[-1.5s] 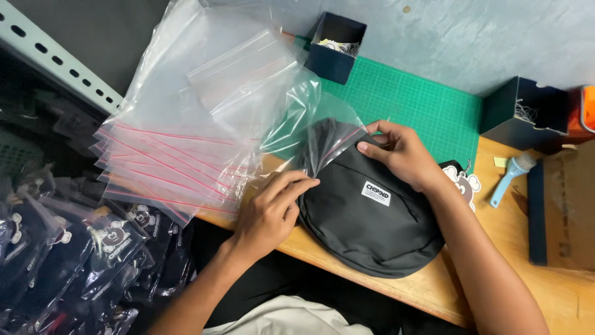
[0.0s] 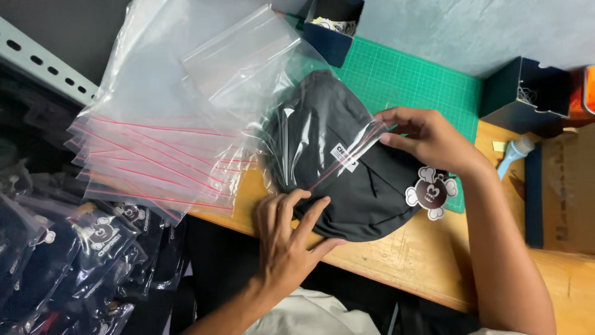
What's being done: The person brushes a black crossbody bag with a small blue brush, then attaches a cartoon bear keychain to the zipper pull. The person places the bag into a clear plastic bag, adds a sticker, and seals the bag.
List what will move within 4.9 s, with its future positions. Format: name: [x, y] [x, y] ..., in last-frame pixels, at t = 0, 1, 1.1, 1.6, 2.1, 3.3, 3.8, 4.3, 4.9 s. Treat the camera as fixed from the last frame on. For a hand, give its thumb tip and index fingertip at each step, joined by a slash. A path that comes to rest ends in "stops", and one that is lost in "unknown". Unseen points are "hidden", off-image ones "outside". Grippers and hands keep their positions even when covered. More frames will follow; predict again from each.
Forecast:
black crossbody bag: [342, 163] [322, 145] [321, 144] [323, 144] [317, 140] [306, 130] [304, 127] [293, 112] [293, 118]
clear zip plastic bag: [307, 126] [308, 127] [307, 126] [311, 126] [307, 122] [297, 113] [298, 111] stops
cartoon bear keychain tag: [430, 193] [403, 195] [407, 203] [407, 203] [398, 192] [360, 169] [357, 167] [353, 145] [349, 161]
left hand: [350, 237]/[327, 200] [312, 216]/[321, 211] [322, 222]/[320, 209] [316, 217]/[325, 210] [328, 218]/[331, 199] [321, 209]/[318, 184] [314, 204]/[322, 183] [309, 204]/[329, 187] [304, 202]/[326, 183]
right hand: [380, 138]/[369, 124] [383, 152]/[388, 141] [398, 171]/[389, 135] [416, 178]/[402, 131] [404, 177]/[391, 144] [366, 155]/[372, 130] [376, 151]/[382, 129] [376, 152]/[388, 119] [379, 162]/[377, 116]

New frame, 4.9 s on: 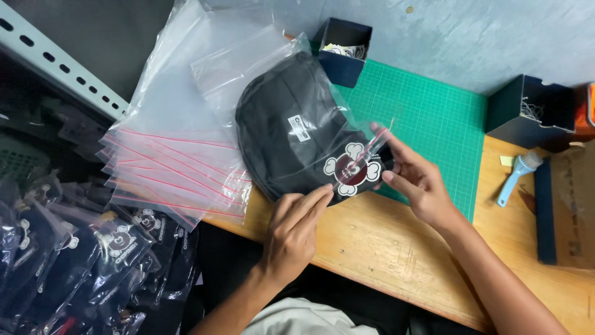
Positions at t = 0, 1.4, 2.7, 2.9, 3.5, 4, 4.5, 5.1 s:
black crossbody bag: [301, 132] [300, 129] [368, 163] [366, 163] [356, 163] [358, 158] stops
clear zip plastic bag: [302, 124] [304, 125] [368, 168] [367, 170] [358, 167] [365, 161] stops
cartoon bear keychain tag: [351, 169] [352, 163] [436, 157] [426, 155] [422, 137] stops
small navy box of stickers: [344, 52] [344, 52] [344, 52] [344, 52] [344, 52] [342, 45] [326, 118] [337, 128]
left hand: [310, 209]/[331, 191] [314, 218]/[340, 202] [362, 187]/[359, 170] [321, 130]/[315, 116] [299, 134]/[292, 128] [306, 116]/[281, 69] [334, 141]/[304, 88] [342, 152]/[319, 103]
right hand: [383, 173]/[379, 130] [377, 172]/[400, 136] [438, 144]/[449, 121] [430, 151]/[434, 130] [425, 128]/[426, 117] [359, 75]/[357, 71] [376, 139]/[365, 127] [353, 148]/[354, 140]

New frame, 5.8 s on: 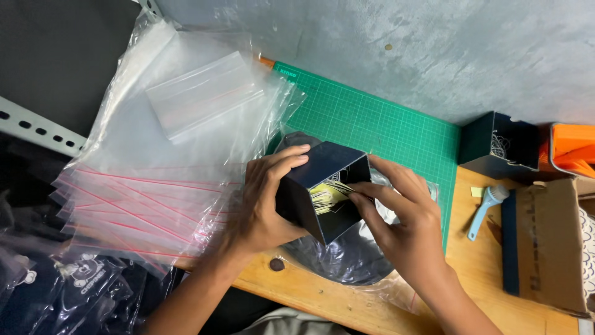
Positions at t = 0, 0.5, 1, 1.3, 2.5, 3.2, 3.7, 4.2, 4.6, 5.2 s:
small navy box of stickers: [324, 191] [325, 189] [325, 188] [323, 186] [332, 197] [327, 146] [306, 74] [301, 74] stops
rectangular logo sticker: hidden hidden hidden [402, 148] hidden [353, 202] [353, 202] [368, 204] [384, 218] [433, 240]
small round-emblem sticker: hidden hidden hidden hidden [408, 169] [350, 218] [350, 218] [356, 216] [381, 231] [419, 235]
left hand: [327, 210]/[304, 161] [331, 216]/[307, 158] [330, 216]/[304, 155] [329, 217]/[300, 154] [337, 228]/[313, 162] [316, 202]/[272, 135] [292, 172]/[291, 177] [316, 184]/[301, 199] [365, 200]/[354, 202] [445, 236]/[446, 227]
right hand: [355, 197]/[355, 191] [358, 194]/[361, 189] [367, 185]/[372, 169] [427, 155]/[423, 153] [422, 166]/[419, 178] [350, 164]/[353, 158] [306, 91]/[317, 87] [358, 210]/[367, 190] [372, 220]/[378, 206] [408, 221]/[413, 218]

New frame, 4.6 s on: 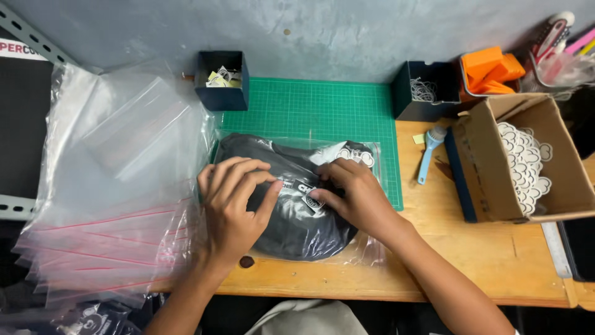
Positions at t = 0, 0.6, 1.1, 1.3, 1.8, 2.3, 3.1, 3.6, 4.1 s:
clear zip plastic bag: [296, 200] [296, 200] [290, 201] [287, 200] [285, 196] [288, 195] [290, 191] [283, 188] [282, 188]
rectangular logo sticker: [307, 189] [359, 196] [400, 202] [397, 204] [299, 205] [288, 190] [303, 209] stops
small round-emblem sticker: [313, 202] [353, 195] [382, 190] [380, 194] [311, 207] [303, 197] [300, 193] stops
left hand: [282, 178]/[272, 183] [363, 188]/[361, 180] [373, 246]/[385, 236] [368, 239]/[366, 240] [372, 233]/[371, 230] [365, 245]/[373, 249] [357, 233]/[355, 243] [357, 223]/[367, 227] [359, 226]/[358, 242]
right hand: [315, 195]/[318, 180] [348, 186]/[351, 182] [373, 197]/[376, 197] [375, 200]/[366, 197] [316, 206]/[305, 194] [322, 208]/[303, 180] [331, 204]/[323, 205] [373, 135]/[356, 167] [367, 172]/[371, 184]

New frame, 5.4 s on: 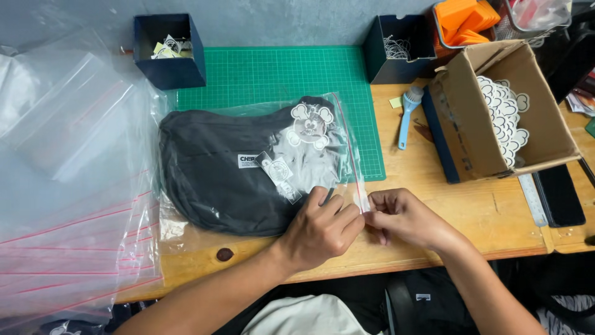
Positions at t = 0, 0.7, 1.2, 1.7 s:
left hand: [353, 210]/[350, 226] [351, 213]/[350, 224] [356, 223]/[349, 237] [357, 223]/[346, 242]
right hand: [363, 220]/[372, 227] [357, 199]/[362, 207] [350, 155]/[350, 163] [343, 118]/[347, 129]

